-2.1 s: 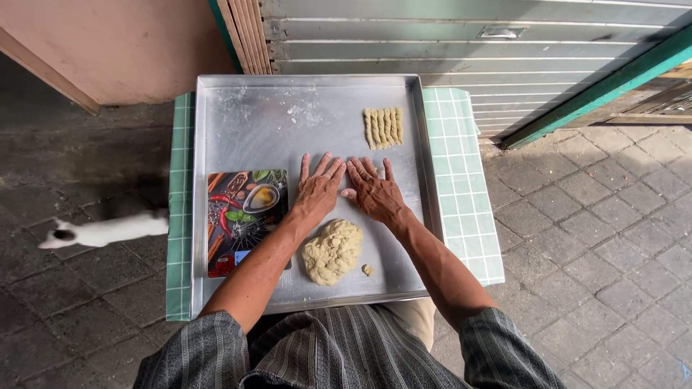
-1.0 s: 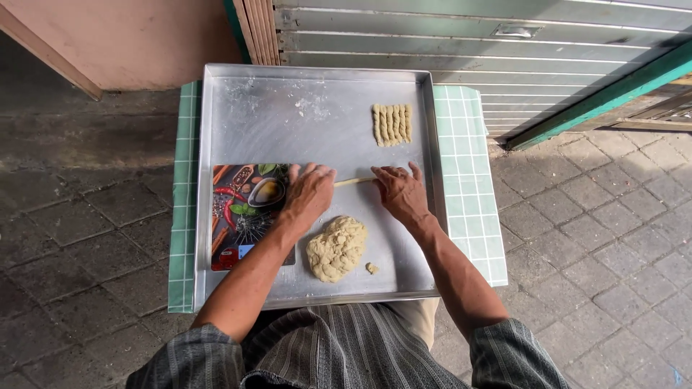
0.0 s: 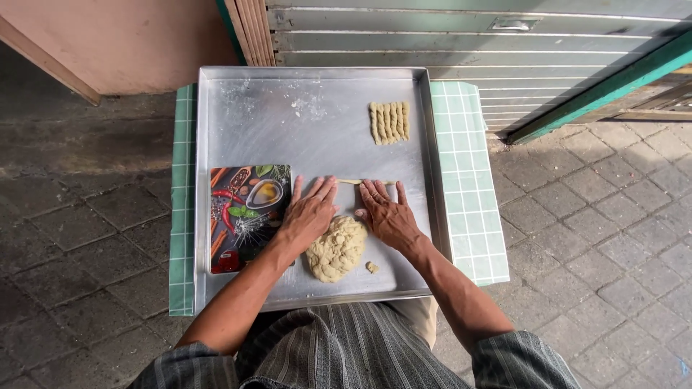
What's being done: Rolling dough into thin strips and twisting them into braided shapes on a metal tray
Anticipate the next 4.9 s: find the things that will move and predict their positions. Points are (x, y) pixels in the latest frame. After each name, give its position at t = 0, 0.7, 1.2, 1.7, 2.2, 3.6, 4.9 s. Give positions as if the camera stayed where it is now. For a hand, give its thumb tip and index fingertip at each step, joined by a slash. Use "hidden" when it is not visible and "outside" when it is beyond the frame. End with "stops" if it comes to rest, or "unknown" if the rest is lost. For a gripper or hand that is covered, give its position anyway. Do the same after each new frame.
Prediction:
thin dough strip: (351, 182) (342, 174) (359, 172) (358, 170) (354, 175) (353, 193) (342, 197)
left hand: (337, 207)/(334, 187) (328, 184)/(331, 181) (346, 176)/(353, 176) (351, 192)/(357, 179) (350, 198)/(347, 175) (341, 210)/(346, 198) (324, 209)/(324, 198)
right hand: (356, 211)/(361, 186) (363, 173)/(359, 174) (372, 159)/(370, 156) (373, 156)/(371, 153) (367, 163)/(363, 162) (363, 181)/(357, 183) (332, 208)/(347, 179)

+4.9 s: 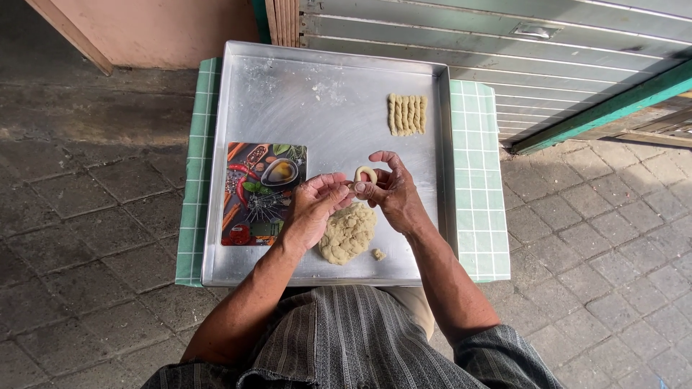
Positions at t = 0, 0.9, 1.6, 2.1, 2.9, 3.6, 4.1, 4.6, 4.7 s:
thin dough strip: (364, 177) (359, 185) (360, 197) (362, 196) (353, 190) (349, 204) (352, 201) stops
left hand: (347, 187)/(346, 177) (342, 184)/(335, 173) (341, 184)/(333, 172) (335, 184)/(328, 174) (332, 185)/(325, 175) (332, 188)/(326, 179) (344, 187)/(339, 178) (339, 188)/(336, 180) (338, 188)/(335, 181)
right hand: (355, 186)/(370, 160) (367, 192)/(370, 180) (364, 208)/(366, 214) (375, 211)/(368, 200) (355, 216)/(363, 198) (356, 233)/(353, 222) (351, 216)/(359, 218) (357, 205)/(356, 204) (359, 201)/(359, 199)

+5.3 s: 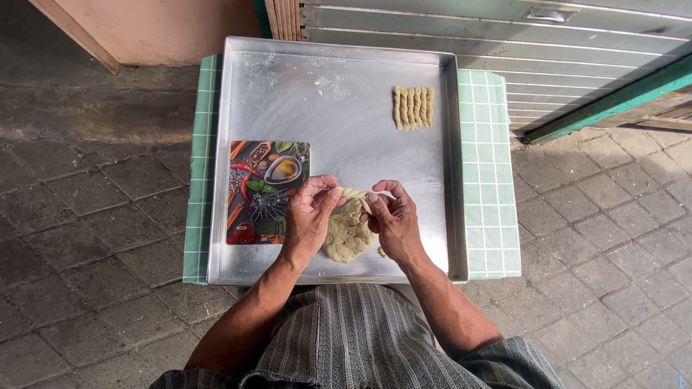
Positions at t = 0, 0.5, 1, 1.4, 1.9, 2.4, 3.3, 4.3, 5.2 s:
thin dough strip: (356, 196) (355, 198) (357, 199) (354, 199) (352, 201) (354, 202) (350, 198) (357, 196) (343, 176)
left hand: (336, 191)/(333, 182) (329, 188)/(326, 179) (329, 189)/(328, 181) (328, 191)/(326, 184) (326, 190)/(324, 182) (324, 189)/(322, 182) (323, 191)/(320, 185) (334, 194)/(335, 187) (339, 175)/(340, 172)
right hand: (369, 195)/(373, 191) (358, 220)/(360, 201) (360, 206)/(362, 199) (376, 198)/(382, 192) (354, 216)/(363, 201) (361, 208)/(364, 199) (372, 199)/(368, 197) (381, 189)/(380, 187) (372, 180)/(368, 172)

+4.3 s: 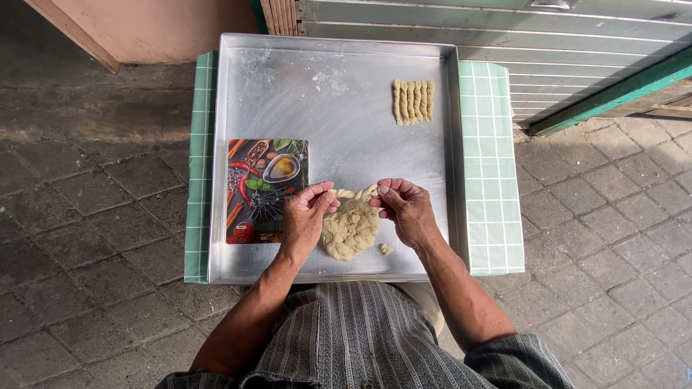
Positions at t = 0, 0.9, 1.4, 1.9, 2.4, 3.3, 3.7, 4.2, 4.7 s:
thin dough strip: (356, 194) (341, 174) (353, 178) (354, 186) (363, 177) (366, 178) (380, 149) (393, 103) (393, 97)
left hand: (332, 193)/(332, 185) (337, 173)/(338, 170) (331, 169)/(332, 165) (327, 188)/(327, 182) (340, 185)/(341, 185) (349, 189)/(347, 184) (368, 165)/(366, 161) (389, 120)/(389, 118) (391, 118)/(392, 118)
right hand: (379, 187)/(379, 185) (371, 177)/(367, 169) (369, 184)/(361, 173) (373, 188)/(371, 180) (382, 166)/(380, 156) (381, 164)/(380, 162) (393, 133)/(391, 132) (393, 83)/(389, 83) (389, 76)/(386, 80)

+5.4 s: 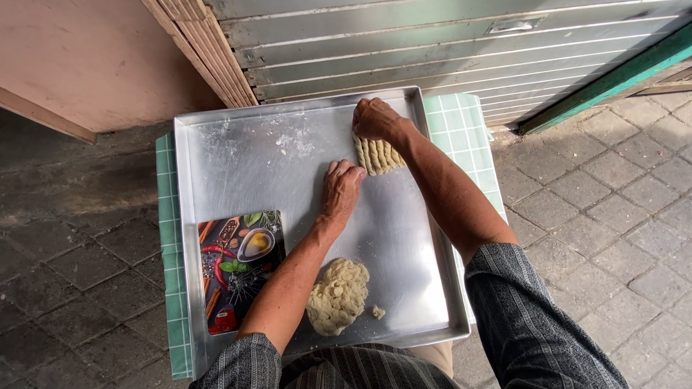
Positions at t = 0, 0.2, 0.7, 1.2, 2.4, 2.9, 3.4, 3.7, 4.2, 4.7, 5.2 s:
left hand: (363, 174)/(363, 175) (364, 174)/(363, 174) (371, 194)/(365, 176) (373, 201)/(365, 184) (371, 200)/(365, 192) (371, 200)/(365, 192) (371, 199)/(366, 191) (373, 200)/(366, 190) stops
right hand: (354, 128)/(360, 122) (352, 132)/(359, 121) (350, 133)/(356, 112) (352, 134)/(355, 120) (350, 136)/(348, 125) (353, 135)/(344, 141) (357, 132)/(362, 131) (352, 130)/(360, 126) (356, 126)/(356, 106) (349, 134)/(349, 124) (357, 120)/(357, 112)

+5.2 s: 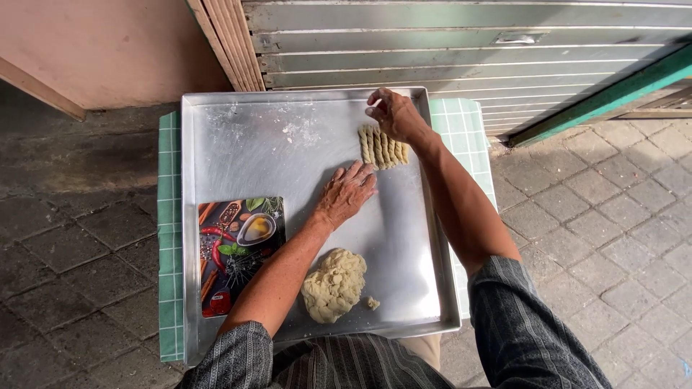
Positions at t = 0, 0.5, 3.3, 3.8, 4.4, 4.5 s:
right hand: (365, 112)/(366, 104) (397, 207)/(392, 199) (370, 257)/(369, 235) (372, 249)/(371, 227) stops

